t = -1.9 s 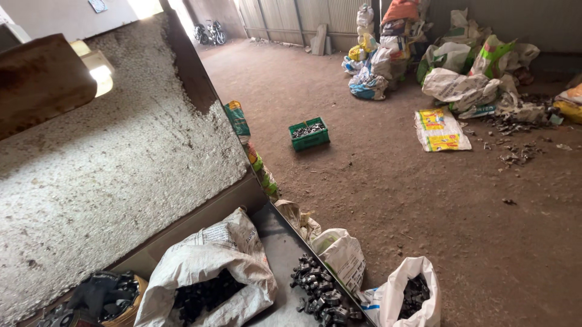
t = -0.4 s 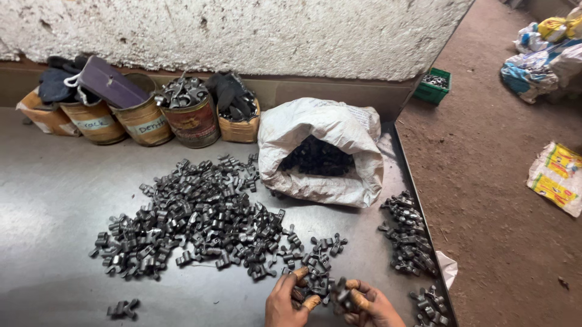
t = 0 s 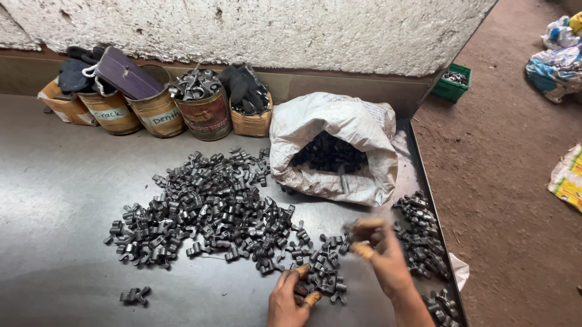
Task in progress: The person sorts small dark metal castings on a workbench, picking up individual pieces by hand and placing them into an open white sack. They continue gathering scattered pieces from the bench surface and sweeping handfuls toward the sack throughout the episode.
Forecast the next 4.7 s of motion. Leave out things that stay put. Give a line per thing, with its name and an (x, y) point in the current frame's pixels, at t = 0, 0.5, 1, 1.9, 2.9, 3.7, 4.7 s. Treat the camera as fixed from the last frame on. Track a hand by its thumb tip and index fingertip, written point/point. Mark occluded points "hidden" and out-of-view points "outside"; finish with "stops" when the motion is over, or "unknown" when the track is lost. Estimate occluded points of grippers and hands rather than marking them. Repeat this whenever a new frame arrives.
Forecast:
small dark metal casting: (337, 292) (343, 298) (344, 256) hidden hidden hidden hidden
left hand: (316, 296)/(306, 268) (318, 283)/(316, 258) (332, 264)/(325, 235) (327, 263)/(322, 253) (336, 288)/(328, 267) (312, 253)/(302, 231) (320, 287)/(310, 259)
right hand: (354, 256)/(354, 238) (355, 304)/(356, 283) (351, 271)/(354, 251) (341, 277)/(340, 257) (351, 290)/(351, 268) (343, 279)/(350, 261) (341, 274)/(342, 257)

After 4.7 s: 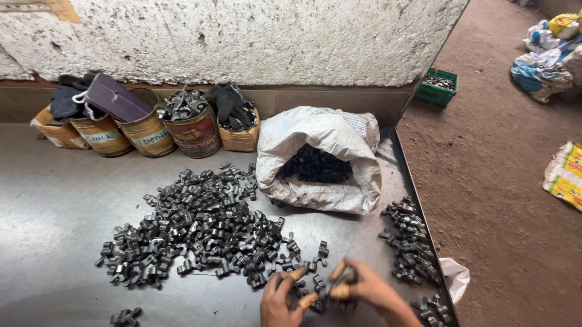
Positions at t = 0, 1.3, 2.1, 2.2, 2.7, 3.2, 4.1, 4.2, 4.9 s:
small dark metal casting: (342, 283) (336, 289) (329, 288) (333, 289) (340, 290) (340, 289) (331, 286) (329, 288) (333, 293)
left hand: (316, 299)/(304, 270) (335, 301)/(328, 286) (303, 279)/(307, 268) (305, 283)/(313, 276) (303, 282)/(314, 287) (316, 283)/(320, 278) (315, 287)/(308, 264) (320, 294)/(314, 267) (326, 299)/(319, 271)
right hand: (336, 284)/(336, 267) (351, 292)/(345, 283) (336, 296)/(339, 269) (339, 300)/(342, 271) (350, 290)/(347, 277) (352, 278)/(342, 282) (336, 297)/(339, 277) (340, 300)/(340, 279) (341, 302)/(340, 280)

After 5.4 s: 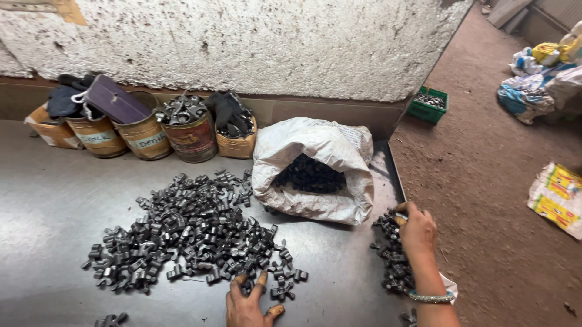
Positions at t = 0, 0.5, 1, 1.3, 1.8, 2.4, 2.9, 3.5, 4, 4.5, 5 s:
small dark metal casting: (297, 275) (295, 271) (332, 278) (332, 284) (329, 300) hidden hidden hidden hidden hidden hidden
small dark metal casting: hidden hidden hidden hidden hidden (307, 269) (328, 286) (330, 297) (330, 295) (369, 240) hidden
left hand: (281, 311)/(265, 272) (282, 310)/(266, 273) (303, 315)/(287, 278) (311, 307)/(300, 272) (315, 308)/(299, 277) (289, 308)/(259, 271) (302, 288)/(295, 268) (315, 304)/(312, 291) (317, 309)/(312, 297) (313, 295)/(294, 261) (298, 291)/(281, 245)
right hand: (398, 219)/(400, 209) (305, 280)/(300, 265) (337, 288)/(341, 273) (348, 290)/(338, 273) (332, 290)/(333, 279) (306, 282)/(307, 261) (334, 298)/(336, 279) (341, 306)/(336, 286) (343, 296)/(339, 280) (360, 250)/(368, 233) (350, 252)/(342, 242)

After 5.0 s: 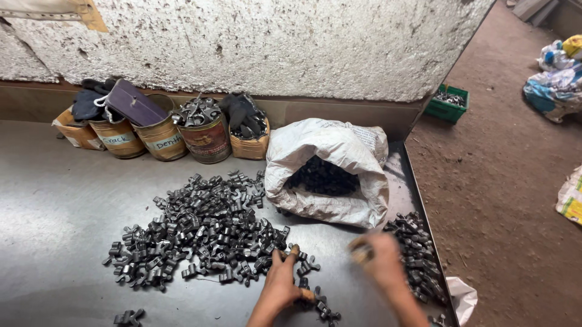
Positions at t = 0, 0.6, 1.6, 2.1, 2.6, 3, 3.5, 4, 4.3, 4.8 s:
small dark metal casting: hidden (342, 268) (341, 293) (345, 295) (344, 291) (367, 264) hidden hidden hidden hidden
small dark metal casting: hidden hidden hidden hidden hidden (335, 306) (335, 306) (342, 288) (349, 276) (339, 280)
left hand: (310, 293)/(294, 246) (296, 277)/(295, 247) (328, 292)/(323, 266) (335, 307)/(326, 274) (333, 309)/(325, 279) (325, 304)/(317, 282) (313, 322)/(302, 262) (315, 319)/(310, 267) (315, 316)/(310, 269) (314, 320)/(312, 274)
right hand: (363, 255)/(356, 245) (348, 281)/(346, 259) (350, 301)/(349, 277) (358, 293)/(352, 275) (357, 291)/(350, 275) (360, 269)/(365, 257) (361, 276)/(367, 261) (345, 297)/(350, 272) (353, 287)/(356, 266) (350, 277)/(344, 272)

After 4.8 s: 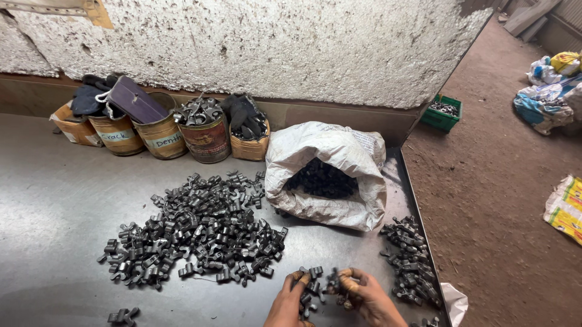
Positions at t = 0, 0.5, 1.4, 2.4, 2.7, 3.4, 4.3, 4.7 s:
small dark metal casting: (314, 272) (313, 270) (329, 289) hidden hidden hidden hidden hidden
left hand: (308, 323)/(307, 276) (311, 321)/(309, 303) (323, 288)/(315, 272) (319, 322)/(310, 290) (322, 302)/(315, 275) (325, 301)/(318, 291) (315, 307)/(311, 274) (325, 305)/(316, 277)
right hand: (345, 280)/(339, 275) (322, 280)/(314, 259) (346, 292)/(338, 279) (333, 305)/(337, 281) (344, 306)/(348, 282) (342, 301)/(335, 290) (334, 308)/(334, 283) (345, 304)/(340, 284)

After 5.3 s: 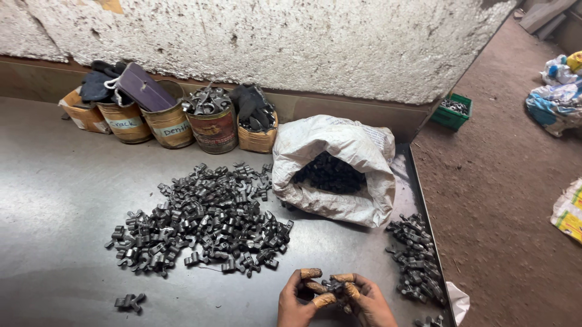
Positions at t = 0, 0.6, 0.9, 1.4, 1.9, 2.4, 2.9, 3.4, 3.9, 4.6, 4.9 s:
dark forked metal casting: (130, 302) (135, 299) (127, 276) (116, 237) stops
small dark metal casting: (332, 287) (359, 223) hidden hidden hidden hidden hidden hidden hidden hidden hidden
handful of dark metal castings: (250, 250) (250, 250) (250, 250) (194, 252) (286, 250) (295, 262) (286, 253) stops
small dark metal casting: hidden hidden hidden hidden hidden (340, 277) (337, 280) (337, 286) (331, 289) (334, 291) (338, 290)
left hand: (331, 298)/(319, 275) (192, 293)/(170, 259) (147, 294)/(123, 242) (188, 282)/(183, 235) (291, 297)/(262, 245) (300, 299)/(285, 262) (316, 294)/(302, 268) (326, 299)/(322, 287) (318, 292)/(318, 287) (319, 291)/(322, 288) (320, 290)/(316, 281)
right hand: (348, 286)/(337, 278) (360, 216)/(359, 213) (282, 236)/(285, 218) (219, 279)/(212, 245) (304, 280)/(296, 261) (337, 290)/(338, 262) (337, 290)/(336, 265) (343, 294)/(347, 272) (343, 306)/(344, 280) (349, 294)/(347, 284) (358, 287)/(346, 286)

